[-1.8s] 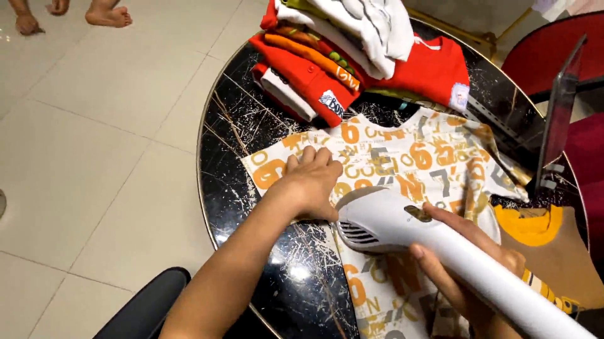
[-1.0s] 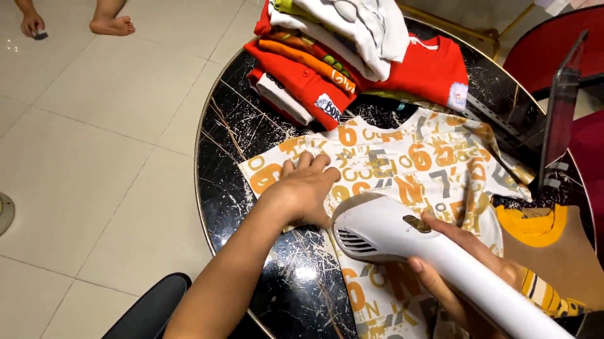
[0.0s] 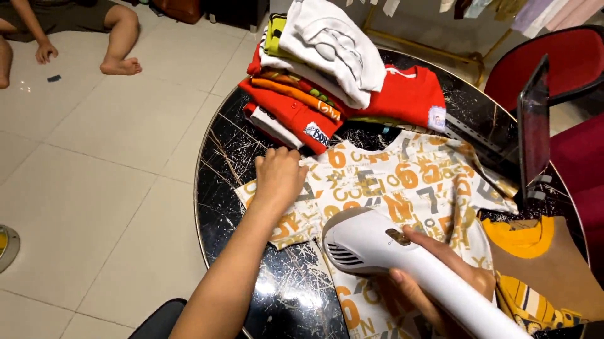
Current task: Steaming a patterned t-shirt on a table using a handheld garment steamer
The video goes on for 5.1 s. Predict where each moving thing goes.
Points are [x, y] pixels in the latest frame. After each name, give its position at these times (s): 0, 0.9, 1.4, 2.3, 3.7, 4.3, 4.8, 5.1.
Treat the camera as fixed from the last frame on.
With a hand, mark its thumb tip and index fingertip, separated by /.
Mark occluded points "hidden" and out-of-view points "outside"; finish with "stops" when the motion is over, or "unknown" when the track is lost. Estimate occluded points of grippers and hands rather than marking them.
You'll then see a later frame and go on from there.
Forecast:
white handheld garment steamer: [422, 266] [418, 266] [419, 266] [421, 264] [427, 274] [426, 275] [417, 284] [416, 288]
left hand: [307, 167]/[296, 161] [287, 154]/[276, 163] [282, 157]/[272, 162] [341, 184]/[322, 157] [356, 198]/[348, 164] [355, 197]/[348, 165] [351, 195]/[345, 167] [350, 194]/[345, 166]
right hand: [397, 273]/[409, 235] [392, 274]/[407, 235] [395, 276]/[408, 234] [394, 276]/[409, 235] [401, 285]/[412, 243] [408, 281]/[417, 242] [398, 294]/[408, 251] [394, 298]/[405, 255]

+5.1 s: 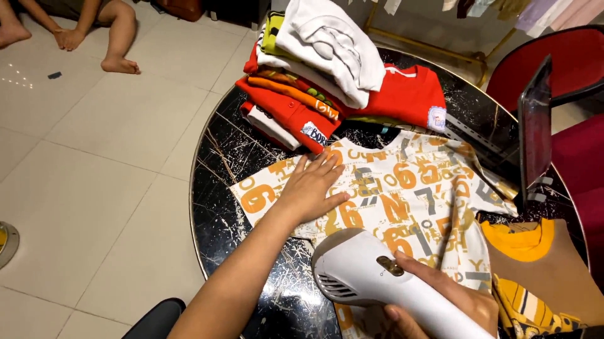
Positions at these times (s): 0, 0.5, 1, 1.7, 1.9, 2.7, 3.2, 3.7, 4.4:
white handheld garment steamer: [413, 295] [422, 293] [457, 281] [425, 288] [426, 285] [427, 292] [426, 294] stops
left hand: [348, 196]/[344, 167] [348, 196]/[343, 167] [330, 253]/[329, 183] [317, 244]/[324, 186] [318, 243]/[325, 186] [317, 236]/[324, 187] [322, 187]/[318, 165] [322, 186]/[319, 168] [325, 189]/[321, 174]
right hand: [390, 304]/[402, 260] [398, 298]/[418, 255] [441, 290]/[451, 243] [404, 298]/[412, 255] [405, 294]/[413, 253] [411, 300]/[425, 256] [400, 302]/[415, 258] [401, 306]/[415, 257] [396, 305]/[412, 259]

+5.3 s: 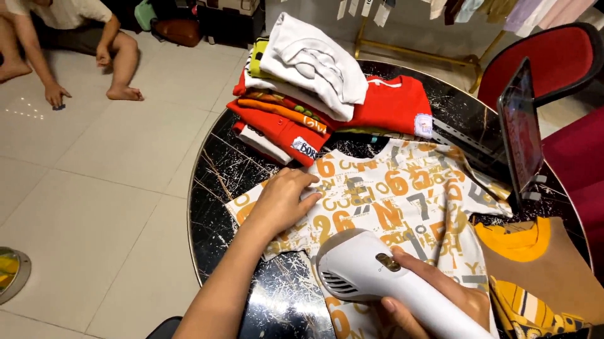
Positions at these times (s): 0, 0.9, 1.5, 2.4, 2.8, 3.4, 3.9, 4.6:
white handheld garment steamer: [411, 290] [410, 288] [404, 283] [399, 280] [403, 279] [400, 275] stops
left hand: [318, 197]/[315, 183] [321, 196]/[317, 183] [321, 204]/[318, 190] [317, 208]/[315, 188] [287, 181]/[278, 172] [275, 174]/[269, 175] [278, 170]/[275, 173] [276, 170]/[269, 178]
right hand: [388, 302]/[400, 255] [392, 295]/[402, 252] [385, 290]/[392, 253] [377, 292]/[388, 250] [378, 291]/[390, 247] [381, 286]/[390, 243] stops

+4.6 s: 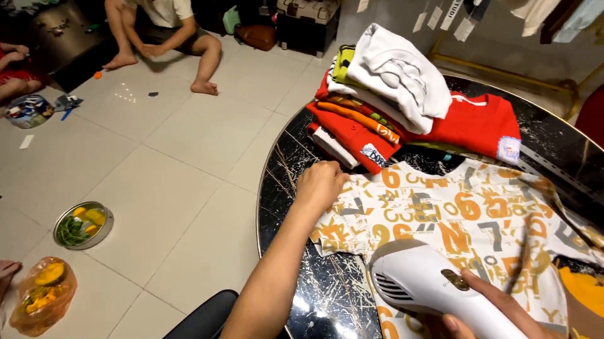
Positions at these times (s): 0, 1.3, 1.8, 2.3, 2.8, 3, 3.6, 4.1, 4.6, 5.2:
white handheld garment steamer: [471, 306] [476, 312] [478, 308] [483, 312] [492, 332] [494, 336] [486, 326] [481, 321] [490, 325] [493, 325]
left hand: [345, 177]/[336, 183] [365, 197]/[357, 175] [363, 196]/[354, 174] [363, 195]/[355, 181] [366, 199]/[357, 181] [367, 200]/[357, 181] [364, 194]/[358, 175] [360, 187]/[355, 172] outside outside
right hand: [447, 315]/[467, 273] [444, 318]/[464, 275] [449, 316]/[466, 272] [453, 319]/[469, 277] outside/[477, 294] outside/[479, 297] [456, 329]/[470, 289] [451, 323]/[465, 283] [453, 322]/[469, 283] [450, 314]/[464, 279]

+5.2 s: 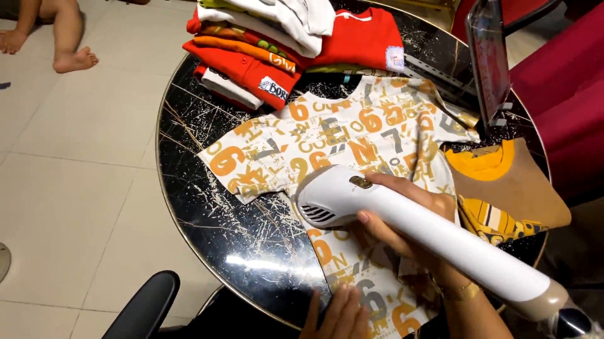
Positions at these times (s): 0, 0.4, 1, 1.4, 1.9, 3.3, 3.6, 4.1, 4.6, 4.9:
white handheld garment steamer: [396, 211] [395, 214] [399, 222] [417, 243] [430, 270] [463, 313] [442, 319] [473, 319] [497, 327] [494, 330]
left hand: [370, 321]/[367, 309] [372, 330]/[369, 326] [365, 337]/[366, 337] [364, 338]/[366, 337] outside/[367, 333] outside outside outside outside/[360, 315] [364, 337]/[360, 333]
right hand: [363, 215]/[369, 180] [362, 221]/[369, 186] [368, 233]/[372, 193] [388, 253]/[394, 212] [409, 281]/[413, 238] [447, 324]/[455, 270] [423, 328]/[434, 281] [460, 338]/[468, 271] outside/[501, 280] outside/[494, 285]

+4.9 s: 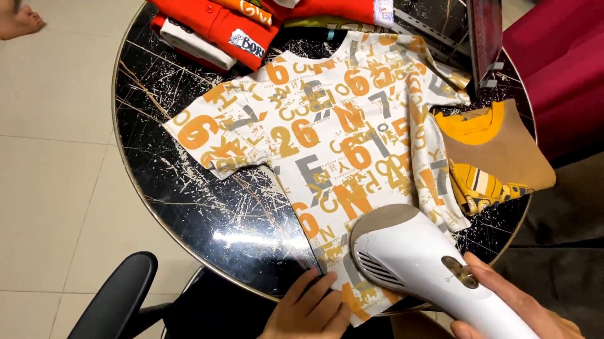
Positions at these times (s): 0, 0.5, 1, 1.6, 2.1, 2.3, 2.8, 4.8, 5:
white handheld garment steamer: [475, 298] [465, 292] [466, 286] [488, 283] [505, 292] [485, 297] [425, 291] [494, 318] [482, 292]
left hand: [346, 313]/[342, 309] [347, 316]/[337, 293] [343, 311]/[323, 282] [319, 281]/[323, 280] [371, 318]/[367, 312] [376, 315]/[372, 311] [370, 326]/[374, 325] [352, 263]/[352, 215] [352, 262]/[351, 214]
right hand: [463, 331]/[476, 254] [462, 333]/[463, 254] [477, 316]/[467, 262] [473, 310]/[490, 245] [489, 323]/[504, 250] outside/[487, 270] [404, 308]/[424, 253] outside/[530, 279] [473, 328]/[479, 254]

